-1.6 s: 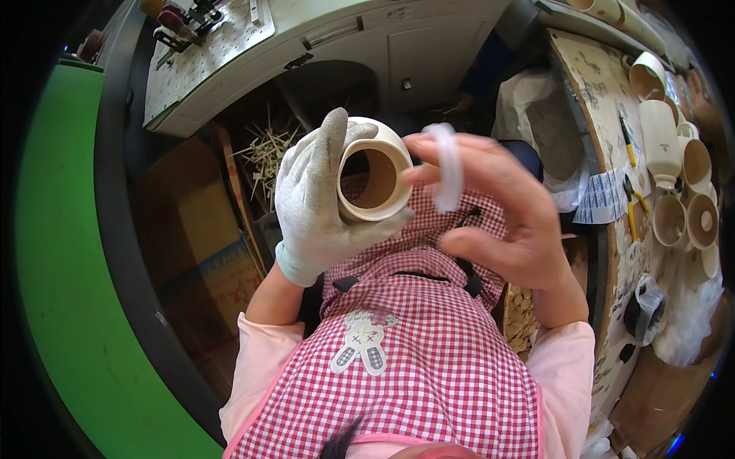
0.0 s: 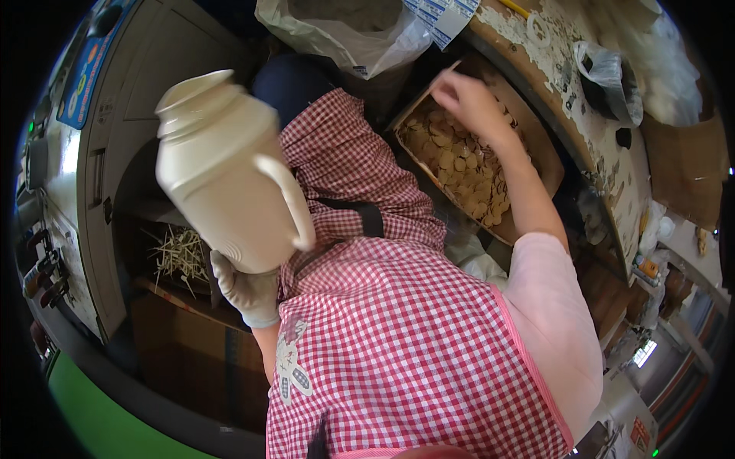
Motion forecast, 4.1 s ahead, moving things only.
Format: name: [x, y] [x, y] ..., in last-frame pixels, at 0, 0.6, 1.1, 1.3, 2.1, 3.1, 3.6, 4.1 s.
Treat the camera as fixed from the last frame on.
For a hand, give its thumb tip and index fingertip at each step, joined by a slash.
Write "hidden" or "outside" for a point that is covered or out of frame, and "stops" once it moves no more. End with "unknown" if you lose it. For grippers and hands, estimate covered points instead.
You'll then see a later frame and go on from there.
cream plastic jug with handle: [230, 178] [234, 164] [223, 177] [210, 185] [217, 171] [195, 186] [180, 173] [191, 160]
black and yellow knife: outside outside outside outside outside outside outside [194, 168]
small tan disc: hidden hidden [243, 202] [227, 210] [250, 193] [209, 217] [170, 200] [193, 159]
left hand: [216, 262]/[223, 225] [204, 222]/[215, 195] [209, 223]/[225, 188] [230, 214]/[222, 192] [250, 206]/[238, 188] [218, 222]/[202, 208] [163, 216]/[164, 195] [185, 191]/[199, 166]
right hand: [432, 92]/[433, 91] [444, 114]/[447, 110] [274, 188]/[254, 188] [246, 199]/[223, 196] [251, 194]/[265, 187] [215, 217]/[235, 165] outside [218, 169]/[180, 159]

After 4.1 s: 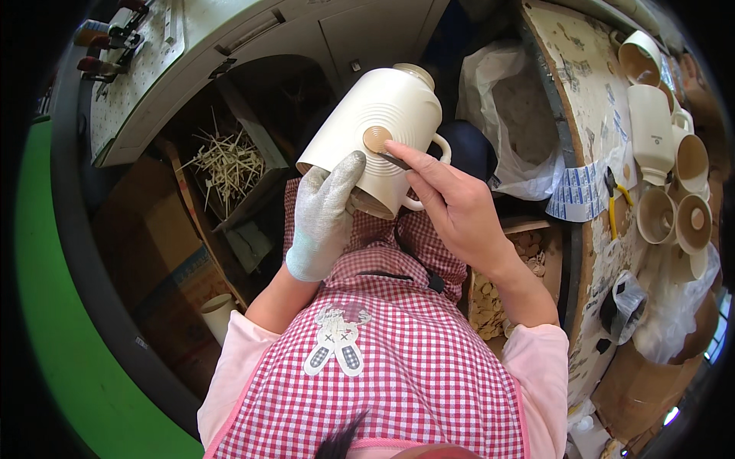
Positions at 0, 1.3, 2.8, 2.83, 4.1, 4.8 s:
cream plastic jug with handle: [373, 138] [341, 174] [340, 193] [344, 192] [137, 182] [96, 63]
black and yellow knife: [396, 162] [450, 151] hidden hidden [409, 69] [442, 141]
small tan disc: [377, 139] [345, 149] [390, 155] [394, 156] [219, 177] hidden
left hand: [351, 156]/[367, 145] [325, 171]/[336, 152] [381, 174]/[388, 162] [386, 174]/[390, 166] [157, 211]/[160, 150] unknown
right hand: [407, 182]/[392, 141] [467, 153]/[459, 123] [420, 207]/[397, 163] [420, 206]/[399, 162] outside/[383, 6] [432, 105]/[415, 111]

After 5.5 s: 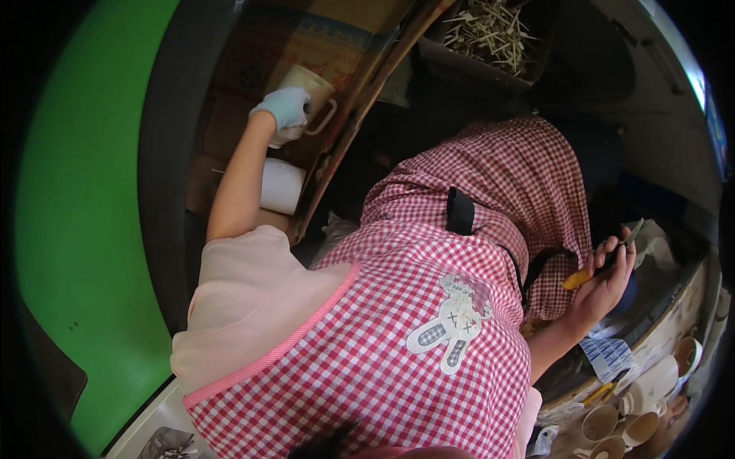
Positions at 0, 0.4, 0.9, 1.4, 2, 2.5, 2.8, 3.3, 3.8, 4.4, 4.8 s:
cream plastic jug with handle: [279, 186] [279, 186] [267, 165] [549, 193] [536, 219] [568, 184] [531, 159] [508, 131] [507, 130] outside [572, 92]
black and yellow knife: [603, 259] [596, 252] [597, 229] [617, 292] [547, 292] [617, 285] [593, 230] [541, 264] [526, 266] [631, 363] [646, 358]
thin cream plastic sprue: hidden hidden hidden [649, 76] [631, 194] [581, 235] [564, 260] [501, 249] [501, 253] hidden hidden
left hand: [303, 119]/[308, 112] [243, 146]/[238, 146] [264, 126]/[256, 124] [586, 97]/[569, 78] [615, 220]/[604, 205] [571, 251]/[609, 230] [560, 253]/[585, 241] [512, 221]/[527, 214] [508, 224]/[516, 216] outside outside
right hand: [625, 248]/[627, 229] [619, 240]/[621, 215] [612, 209]/[602, 194] [593, 284]/[590, 252] [542, 294]/[541, 276] [605, 291]/[612, 287] [579, 233]/[590, 247] [552, 249]/[531, 285] [524, 222]/[511, 263] [641, 344]/[643, 347] [618, 253]/[616, 250]

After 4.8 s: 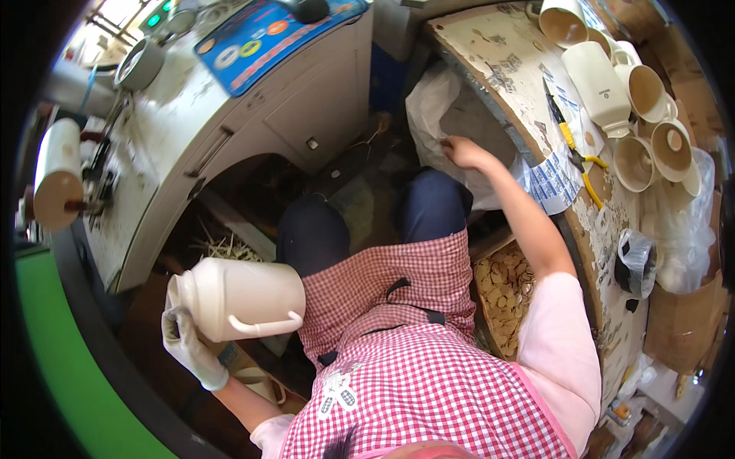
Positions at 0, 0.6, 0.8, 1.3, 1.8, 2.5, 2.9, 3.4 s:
cream plastic jug with handle: [239, 299] [228, 280] [229, 285] [272, 317] [279, 324] [308, 278] [344, 245] [357, 218]
left hand: [175, 309]/[180, 312] [192, 288]/[175, 263] [207, 302]/[169, 267] [319, 322]/[219, 284] [342, 330]/[268, 299] [279, 297]/[226, 261] [270, 273]/[297, 230] [338, 268]/[345, 212]
right hand: [447, 147]/[445, 146] [488, 120]/[490, 117] [483, 132]/[485, 138] [347, 309]/[304, 291] [336, 332]/[304, 320] [378, 202]/[379, 207] [427, 160]/[425, 165] [70, 173]/[96, 121]

